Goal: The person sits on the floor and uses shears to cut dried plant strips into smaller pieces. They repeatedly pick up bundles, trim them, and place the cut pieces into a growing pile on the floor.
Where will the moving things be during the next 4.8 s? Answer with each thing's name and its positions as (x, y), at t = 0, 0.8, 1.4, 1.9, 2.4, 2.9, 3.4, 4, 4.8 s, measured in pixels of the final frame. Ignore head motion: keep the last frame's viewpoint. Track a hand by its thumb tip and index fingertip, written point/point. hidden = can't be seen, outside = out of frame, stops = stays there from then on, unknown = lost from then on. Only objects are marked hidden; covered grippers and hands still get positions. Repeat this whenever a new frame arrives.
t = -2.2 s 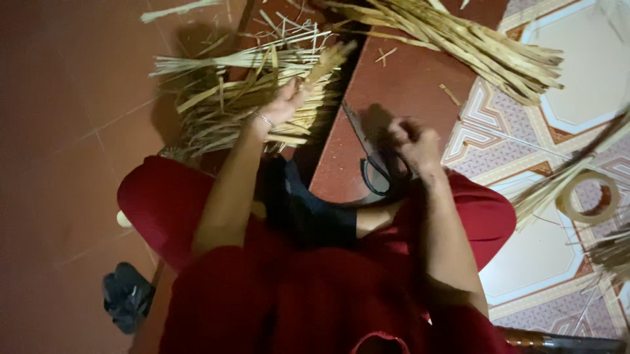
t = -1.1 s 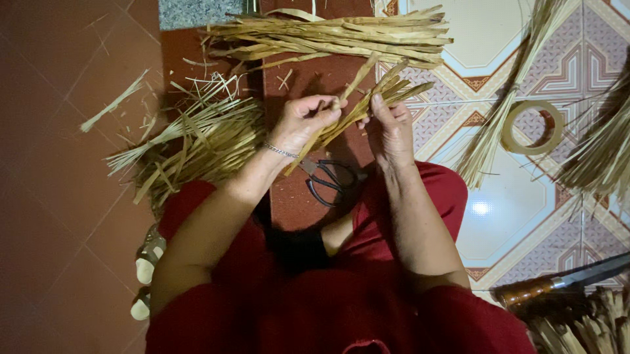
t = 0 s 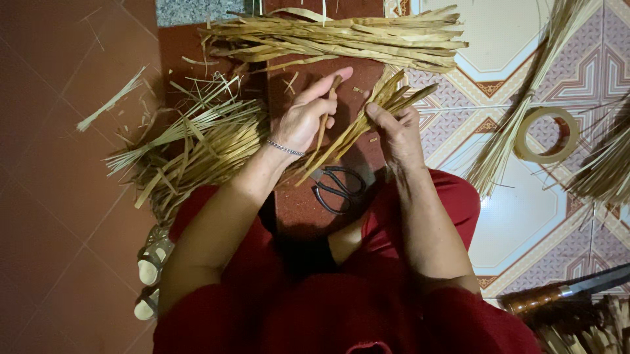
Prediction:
small bunch of dried plant strips: (360, 122) (359, 117) (349, 116) (339, 113) (336, 113) (339, 108) (312, 108) (269, 91) (286, 98)
black-handled shears: (330, 183) (330, 183) (330, 183) (330, 183) (330, 183) (330, 183) (330, 183) (330, 166) (341, 139)
left hand: (334, 103)/(347, 76) (352, 130)/(349, 107) (339, 114)/(337, 115) (342, 112)/(342, 111) (340, 109)/(337, 103) (345, 113)/(343, 106) (321, 87)/(323, 87) (286, 78)/(284, 80) (307, 92)/(301, 91)
right hand: (370, 107)/(368, 97) (357, 117)/(361, 107) (365, 111)/(369, 102) (370, 107)/(370, 103) (357, 112)/(359, 103) (352, 117)/(348, 106) (345, 133)/(352, 128) (352, 178)/(350, 160) (353, 146)/(334, 132)

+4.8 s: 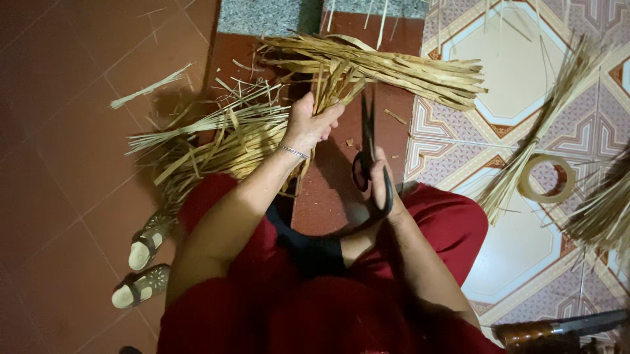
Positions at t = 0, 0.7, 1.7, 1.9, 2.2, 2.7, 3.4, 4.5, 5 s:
black-handled shears: (369, 152) (365, 163) (373, 156) (365, 161) (370, 163) (370, 159) (364, 166) (371, 158) (374, 164)
left hand: (341, 107)/(335, 105) (349, 119)/(344, 117) (339, 113)/(333, 111) (339, 112)/(333, 110) (344, 120)/(339, 118) (335, 115)/(330, 116) (343, 111)/(338, 116) (344, 117)/(340, 120) (339, 107)/(340, 112)
right hand: (379, 161)/(358, 146) (372, 158)/(353, 162) (389, 154)/(348, 150) (380, 157)/(345, 156) (382, 153)/(350, 161) (384, 148)/(345, 159) (373, 161)/(345, 170) (378, 144)/(357, 165) (371, 169)/(361, 154)

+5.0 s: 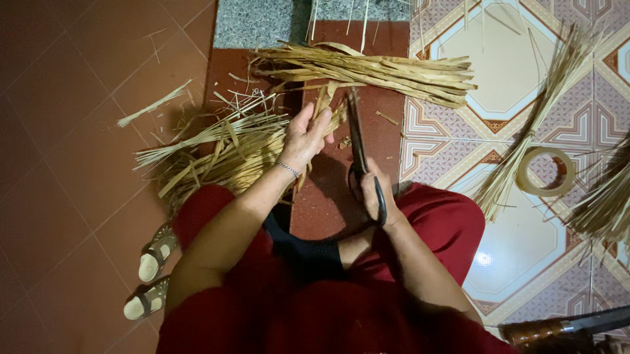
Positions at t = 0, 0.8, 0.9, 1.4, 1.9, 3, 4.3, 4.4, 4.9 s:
small bunch of dried plant strips: (319, 122) (325, 134) (324, 134) (325, 137) (324, 136) (323, 136) (323, 137) (329, 141) (347, 169)
black-handled shears: (361, 165) (361, 164) (359, 163) (361, 162) (360, 161) (358, 163) (348, 165) (353, 169) (353, 169)
left hand: (329, 112)/(331, 117) (340, 125)/(333, 142) (340, 125)/(333, 141) (340, 134)/(334, 143) (338, 132)/(335, 139) (338, 130)/(337, 133) (327, 121)/(335, 125) (334, 127)/(342, 131) (362, 153)/(363, 159)
right hand: (364, 171)/(354, 157) (365, 166)/(355, 168) (361, 169)/(354, 166) (368, 163)/(352, 159) (378, 157)/(349, 160) (368, 165)/(347, 163) (347, 165)/(350, 150) (353, 151)/(352, 138) (378, 145)/(375, 124)

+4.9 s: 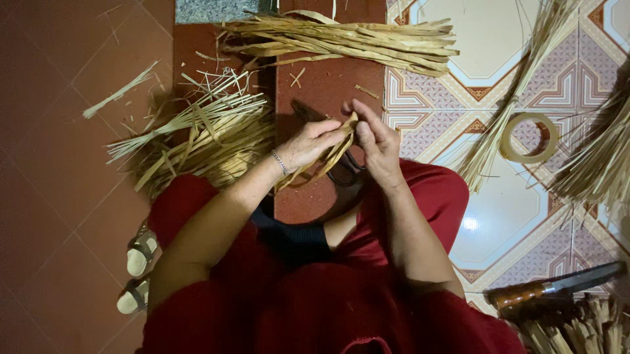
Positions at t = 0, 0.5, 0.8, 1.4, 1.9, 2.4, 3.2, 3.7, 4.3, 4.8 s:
small bunch of dried plant strips: (330, 151) (323, 138) (330, 139) (353, 135) (384, 126) (388, 126) (274, 123) (267, 107) (291, 117) (296, 113)
left hand: (345, 133)/(347, 140) (341, 126)/(343, 113) (345, 126)/(342, 117) (353, 150)/(362, 97) (317, 146)/(323, 114) (356, 115)/(368, 118) (244, 68)/(252, 64) (257, 60)/(290, 60) (301, 87)/(315, 91) (312, 101)/(320, 97)
right hand: (360, 124)/(357, 102) (371, 119)/(377, 95) (354, 130)/(345, 133) (366, 120)/(358, 122) (515, 106)/(500, 102) (493, 121)/(477, 113) (369, 172)/(354, 171) (329, 152)/(323, 128) (319, 106)/(322, 106) (340, 99)/(342, 99)

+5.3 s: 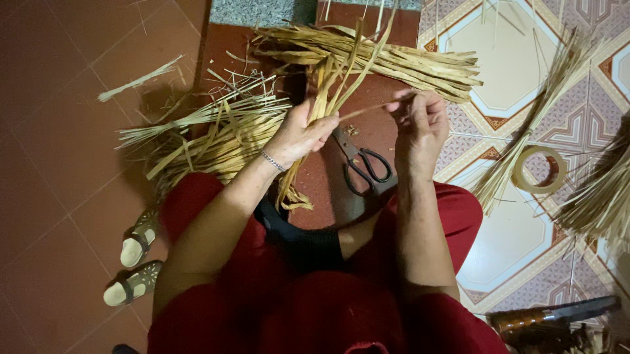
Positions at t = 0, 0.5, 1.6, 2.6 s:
small bunch of dried plant strips: (317, 116) (298, 110) (297, 103) (354, 123)
black-handled shears: (354, 158) (349, 150) (357, 153) (519, 209)
left hand: (335, 119)/(335, 116) (317, 99)/(317, 100) (317, 96)/(313, 84) (363, 140)/(363, 130)
right hand: (419, 100)/(412, 99) (355, 171)/(363, 151) (359, 161)/(353, 145) (523, 231)/(480, 161)

